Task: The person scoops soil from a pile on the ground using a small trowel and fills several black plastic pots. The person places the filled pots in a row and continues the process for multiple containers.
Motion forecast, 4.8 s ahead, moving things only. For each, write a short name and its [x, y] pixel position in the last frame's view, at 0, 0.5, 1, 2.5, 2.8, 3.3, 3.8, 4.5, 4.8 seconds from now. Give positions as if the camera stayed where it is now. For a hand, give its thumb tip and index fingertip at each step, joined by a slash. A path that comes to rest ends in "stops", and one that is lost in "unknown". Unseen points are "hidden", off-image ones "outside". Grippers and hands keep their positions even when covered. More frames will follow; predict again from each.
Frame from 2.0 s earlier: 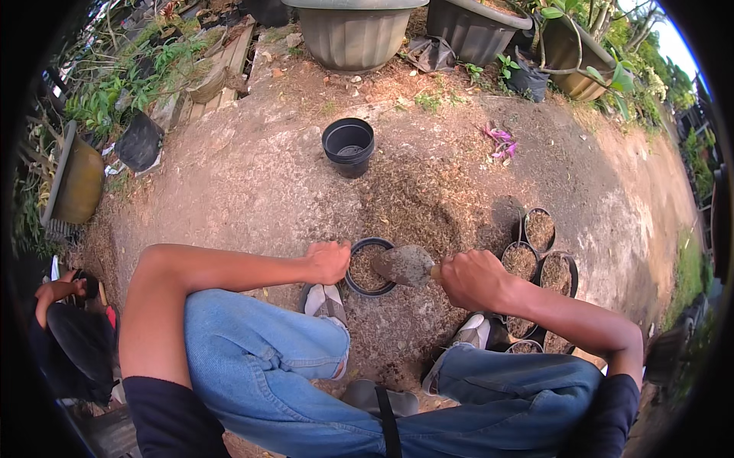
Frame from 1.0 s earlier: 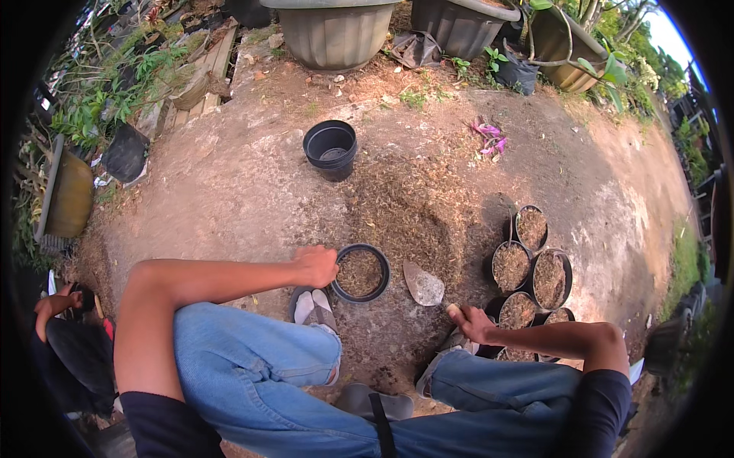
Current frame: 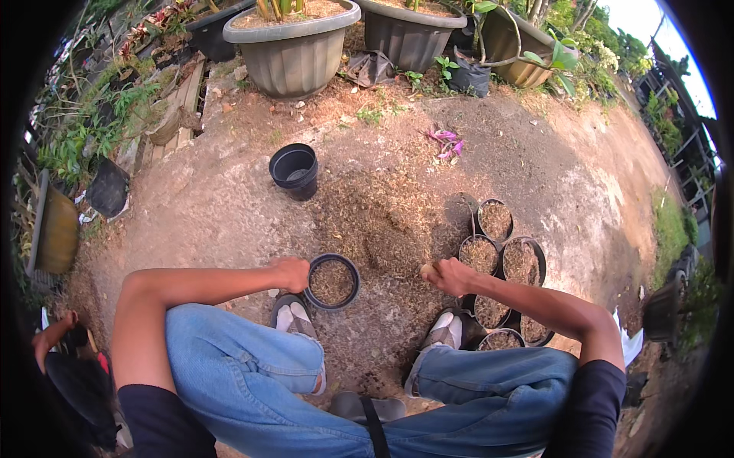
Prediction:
small trowel with wooden handle: [413, 264] [418, 268] [419, 268] [376, 287] [374, 286] [374, 291] [369, 288] [356, 279] [349, 275]
left hand: [304, 282]/[297, 279] [306, 280]/[299, 276] [304, 283]/[299, 276] [330, 326]/[350, 282] [334, 319]/[347, 274] [334, 322]/[357, 280] [330, 324]/[362, 288] [325, 298]/[323, 280] [315, 281]/[305, 276]
right hand: [423, 274]/[443, 280] [426, 278]/[443, 281] [429, 278]/[443, 279] [392, 293]/[414, 294] [387, 291]/[405, 293] [385, 294]/[409, 295] [387, 289]/[400, 297] [372, 280]/[391, 284] [372, 284]/[381, 275]

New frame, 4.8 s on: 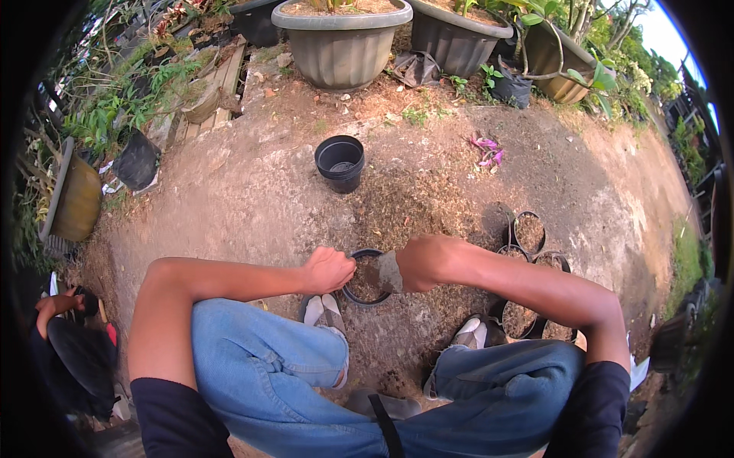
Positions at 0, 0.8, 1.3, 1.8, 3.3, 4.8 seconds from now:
small trowel with wooden handle: [392, 273] [436, 319] [419, 259] stops
thin plant stem cutting: hidden hidden hidden hidden [508, 144] [404, 261]
left hand: [351, 275]/[341, 269] [350, 261]/[352, 235] [358, 265]/[361, 240] [394, 233]/[412, 212] [505, 144]/[503, 139] [349, 248]/[335, 242]
right hand: [414, 283]/[422, 275] [452, 330]/[460, 329] [421, 267]/[434, 276] [452, 267]/[451, 259] [517, 151]/[520, 150] [383, 269]/[381, 266]

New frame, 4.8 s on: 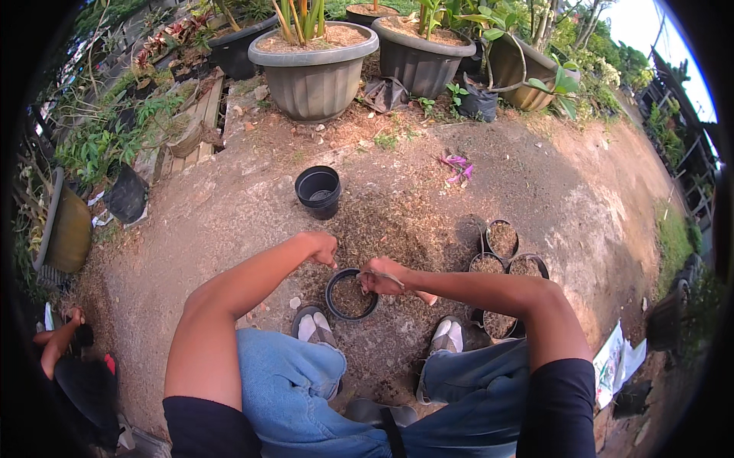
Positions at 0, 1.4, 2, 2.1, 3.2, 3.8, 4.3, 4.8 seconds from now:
thin plant stem cutting: [387, 277] hidden hidden hidden [367, 304] [367, 307] [373, 313] [370, 308]
left hand: [334, 268]/[320, 264] [340, 282]/[327, 274] stops
right hand: [368, 286]/[365, 283] [361, 291]/[359, 286] [352, 293]/[354, 292] [353, 294]/[354, 293] [357, 295]/[351, 288] [352, 293]/[351, 292] [362, 300]/[366, 299] [352, 296]/[353, 293]

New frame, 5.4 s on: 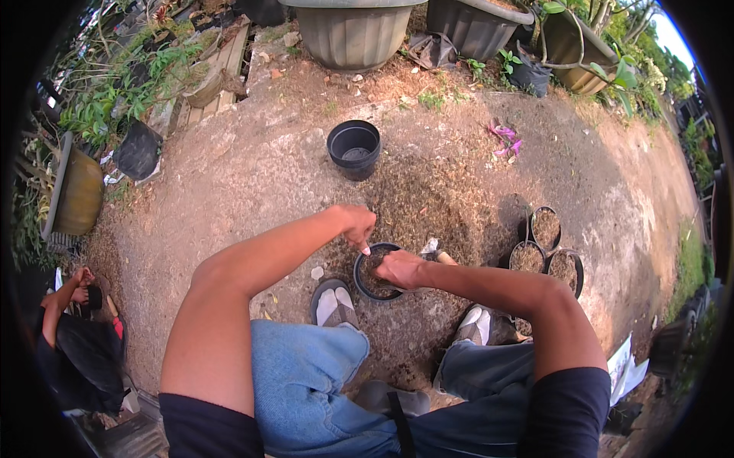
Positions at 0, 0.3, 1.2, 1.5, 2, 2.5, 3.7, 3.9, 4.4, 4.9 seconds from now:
small trowel with wooden handle: [436, 251] [436, 251] [432, 252] [425, 246] [452, 257] [455, 258] [461, 250] [471, 251] [450, 274] [427, 276]
left hand: [366, 257]/[354, 243] [366, 256]/[354, 244] [365, 258]/[352, 244] [363, 257]/[350, 245] [364, 256]/[343, 233] [365, 257]/[342, 233] [366, 252]/[352, 227] [368, 240]/[363, 219] [385, 299]/[413, 252] [370, 316]/[392, 268]
right hand: [385, 277]/[389, 277] [386, 274]/[392, 273] [434, 273]/[447, 283] [425, 258]/[436, 260] [460, 265]/[474, 269] [463, 268]/[477, 271] [475, 258]/[486, 258] [485, 258]/[495, 257] [470, 278]/[486, 279] [443, 279]/[469, 281]

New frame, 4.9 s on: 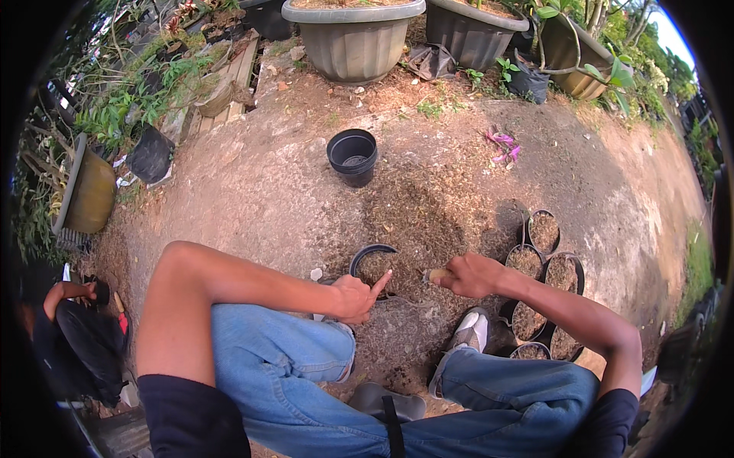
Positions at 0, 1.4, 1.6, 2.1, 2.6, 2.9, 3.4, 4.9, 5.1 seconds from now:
small trowel with wooden handle: [420, 276] [411, 280] [413, 280] [414, 280] [414, 281] [412, 286] [447, 275] [467, 360] [469, 344]
left hand: [365, 316]/[387, 270] [377, 317]/[401, 270] [379, 317]/[397, 266] [374, 328]/[399, 278] [367, 325]/[387, 278] [362, 285]/[370, 248] [365, 255]/[357, 227] [396, 262]/[416, 225] [397, 264]/[417, 226]
right hand: [435, 278]/[463, 282] [426, 281]/[451, 286] [428, 279]/[449, 285] [427, 277]/[463, 289] [425, 276]/[461, 289] [431, 276]/[454, 293] [477, 268]/[491, 291] [486, 386]/[490, 392] [477, 364]/[482, 370]

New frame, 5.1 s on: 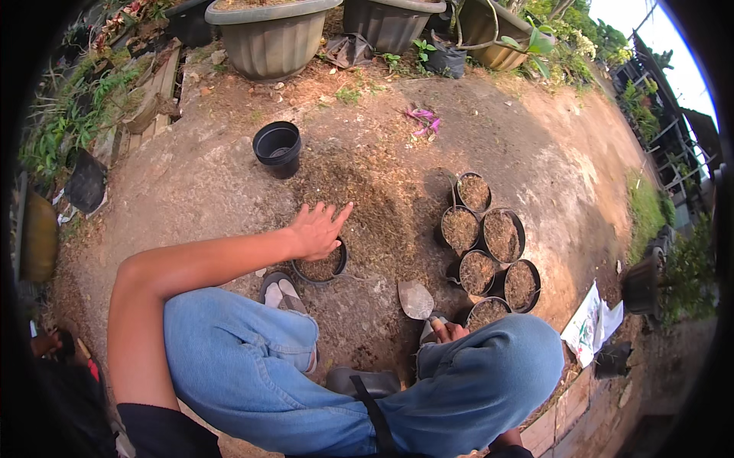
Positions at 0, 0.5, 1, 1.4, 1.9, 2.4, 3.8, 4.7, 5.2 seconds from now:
small trowel with wooden handle: [423, 310] [388, 252] [434, 273] [440, 304] [400, 252] [422, 261] [392, 247] [398, 240] [390, 244]
left hand: [334, 244]/[347, 204] [338, 253]/[348, 213] [345, 246]/[357, 207] [342, 247]/[354, 208] [345, 251]/[357, 211] [338, 245]/[348, 205] [302, 250]/[314, 204] [309, 247]/[322, 202] [311, 270]/[325, 217]
right hand: [437, 327]/[443, 333] [396, 265]/[407, 268] [441, 307]/[448, 305] [434, 336]/[440, 337] [402, 274]/[411, 272] [429, 296]/[437, 284] [400, 256]/[406, 260] [412, 252]/[420, 255] [412, 252]/[418, 249]

